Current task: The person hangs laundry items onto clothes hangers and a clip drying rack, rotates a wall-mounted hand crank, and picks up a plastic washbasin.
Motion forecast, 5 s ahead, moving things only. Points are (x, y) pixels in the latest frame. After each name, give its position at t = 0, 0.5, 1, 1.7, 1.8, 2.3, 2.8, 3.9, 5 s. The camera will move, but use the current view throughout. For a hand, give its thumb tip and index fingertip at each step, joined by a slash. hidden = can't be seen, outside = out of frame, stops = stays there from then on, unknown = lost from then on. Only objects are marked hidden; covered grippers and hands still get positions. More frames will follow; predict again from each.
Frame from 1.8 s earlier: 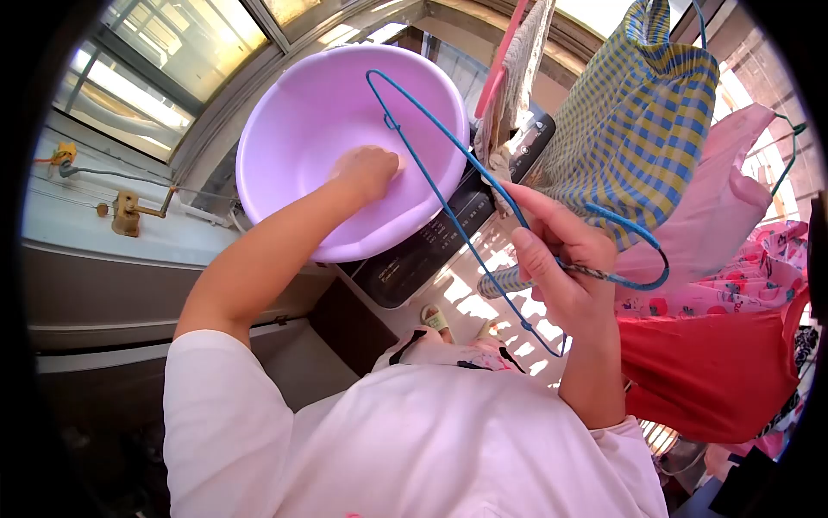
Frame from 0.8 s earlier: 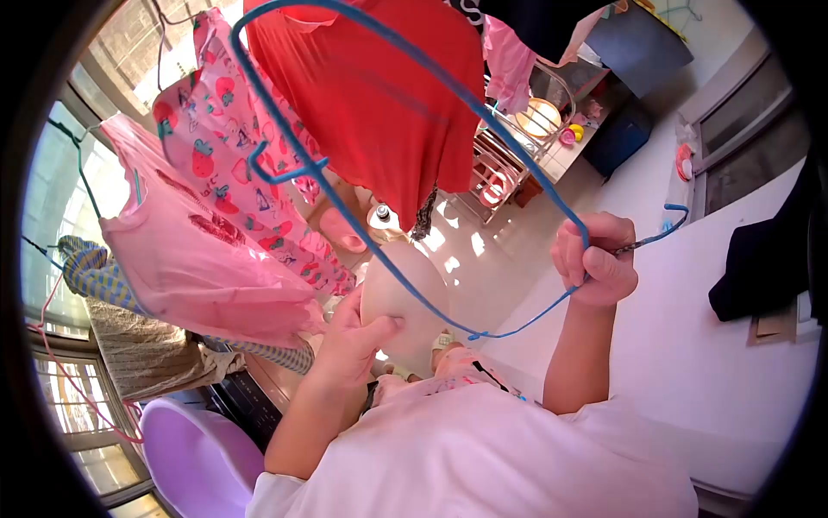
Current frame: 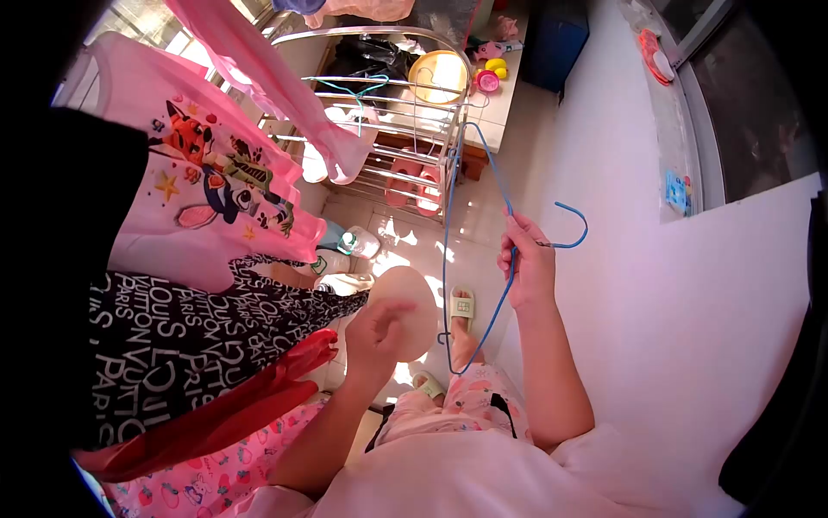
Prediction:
blue wire clothes hanger: (485, 243) (411, 98) (445, 83) hidden hidden hidden hidden hidden hidden
beige oval bra pad: (402, 313) (371, 133) (441, 84) outside outside outside outside outside outside
left hand: (396, 324)/(409, 306) (365, 146)/(369, 133) (445, 93)/(444, 83) outside outside outside outside outside outside
right hand: (509, 221)/(503, 214) (425, 94)/(420, 99) (473, 105)/(470, 107) outside outside outside outside unknown

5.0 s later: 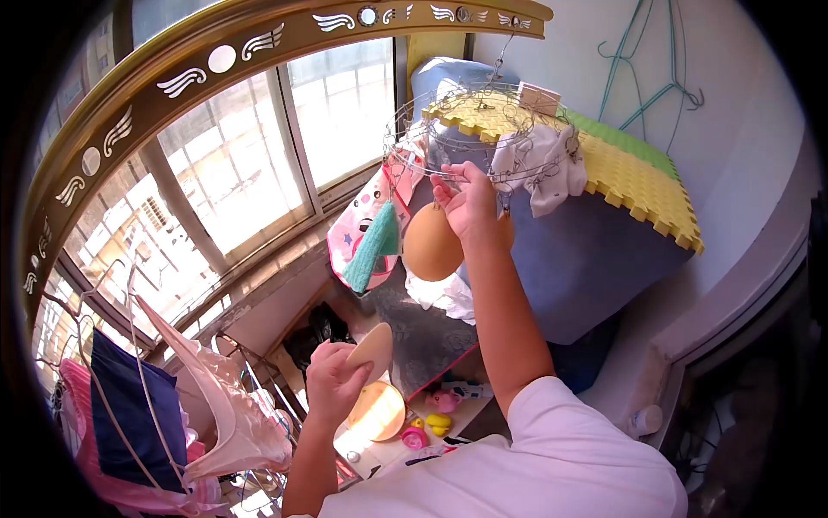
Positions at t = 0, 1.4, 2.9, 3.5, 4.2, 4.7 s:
beige oval bra pad: (370, 355) (421, 178) (359, 276) (394, 225) (443, 209) (435, 215)
round metal clip drying rack: (479, 133) (458, 101) (486, 145) (495, 136) (496, 148) (495, 155)
left hand: (369, 368)/(365, 356) (408, 158)/(402, 153) (356, 260)/(359, 237) (393, 218)/(394, 199) (450, 194)/(442, 183) (449, 197)/(446, 185)
right hand: (458, 162)/(453, 162) (453, 154)/(441, 124) (510, 207)/(508, 199) (458, 187)/(478, 168) (464, 177)/(468, 177) (455, 168)/(468, 156)

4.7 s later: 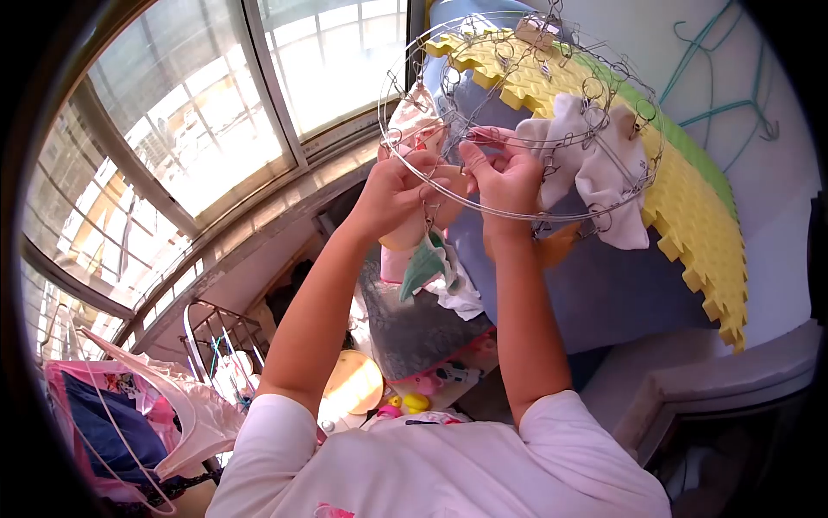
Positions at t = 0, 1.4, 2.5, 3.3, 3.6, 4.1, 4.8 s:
beige oval bra pad: (420, 211) (429, 212) (428, 214) (434, 211) (476, 213) stops
orange oval bra pad: hidden hidden hidden (407, 259) (441, 191) (432, 184) (447, 178)
left hand: (443, 188)/(442, 168) (446, 179)/(445, 165) (425, 185)/(439, 174) (407, 151)/(421, 172) (436, 182)/(443, 159) (432, 158)/(431, 148) (428, 151)/(426, 146)
right hand: (456, 149)/(478, 132) (474, 160)/(468, 140) (477, 153)/(475, 155) (480, 155)/(463, 145) (443, 120)/(438, 107) (439, 126)/(448, 121) (443, 131)/(447, 128)

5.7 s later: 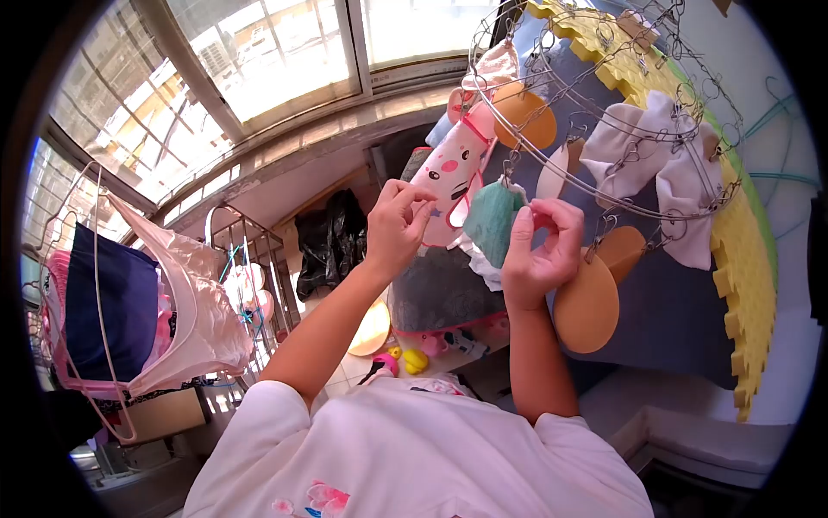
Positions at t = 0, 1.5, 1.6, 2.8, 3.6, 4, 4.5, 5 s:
left hand: (431, 207)/(431, 197) (206, 460)/(203, 457) (212, 458)/(209, 454) (134, 472)/(133, 471) (111, 467)/(112, 466) unknown
right hand: (526, 208)/(538, 201) (219, 455)/(221, 448) (223, 442)/(226, 436) (132, 471)/(132, 469) (105, 457)/(106, 457) unknown

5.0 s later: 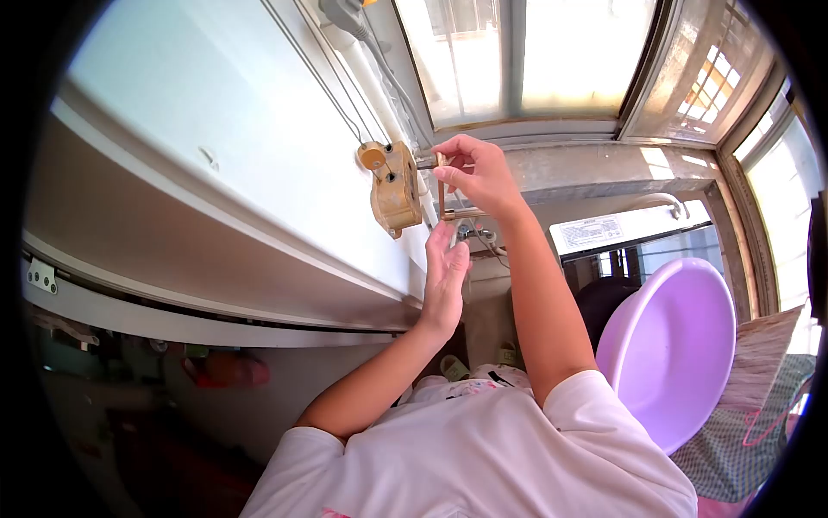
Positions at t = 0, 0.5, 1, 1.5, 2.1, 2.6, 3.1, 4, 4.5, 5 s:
tan metal hand crank: (441, 189) (429, 196) (430, 203) (407, 131) (428, 162) (430, 199) (403, 141) (414, 128) (420, 131) (420, 131)
purple plastic washbasin: (669, 352) (669, 352) (669, 352) (669, 352) (669, 352) (669, 352) (669, 352) (669, 352) (671, 363) (718, 301)
left hand: (457, 242)/(444, 221) (446, 224)/(445, 221) (462, 248)/(467, 226) (439, 153)/(443, 137) (441, 171)/(445, 175) (471, 251)/(476, 233) (444, 129)/(414, 109) (585, 258)/(582, 267) (629, 363)/(625, 361) (688, 312)/(683, 309)
right hand: (440, 169)/(440, 155) (411, 174)/(414, 158) (467, 241)/(473, 237) (426, 94)/(419, 98) (443, 156)/(449, 157) (460, 245)/(462, 241) (418, 116)/(421, 119) (455, 135)/(466, 123) (606, 411)/(623, 396) (685, 357)/(694, 339)

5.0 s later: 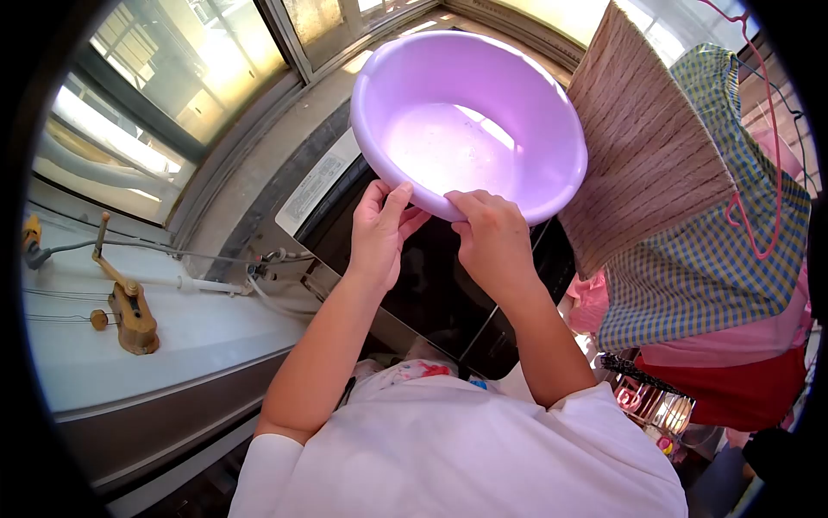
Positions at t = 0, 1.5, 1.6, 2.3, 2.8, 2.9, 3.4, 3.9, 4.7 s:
tan metal hand crank: (111, 272) (121, 271) (126, 271) (111, 331) (101, 285) (112, 276) (153, 293) (144, 314) (136, 319)
purple plastic washbasin: (466, 129) (342, 136) stops
left hand: (403, 183)/(407, 183) (117, 244)/(131, 230) (127, 245)/(139, 233) (122, 327)/(130, 291) (84, 245)/(88, 233) (98, 236)/(102, 227) (179, 275)/(178, 269) (182, 313)/(178, 300) (164, 339)/(173, 308)
right hand: (463, 226)/(454, 198) (126, 237)/(126, 233) (136, 241)/(136, 236) (138, 323)/(137, 312) (96, 250)/(100, 244) (108, 245)/(113, 239) (179, 290)/(190, 280) (184, 320)/(189, 309) (176, 325)/(174, 313)

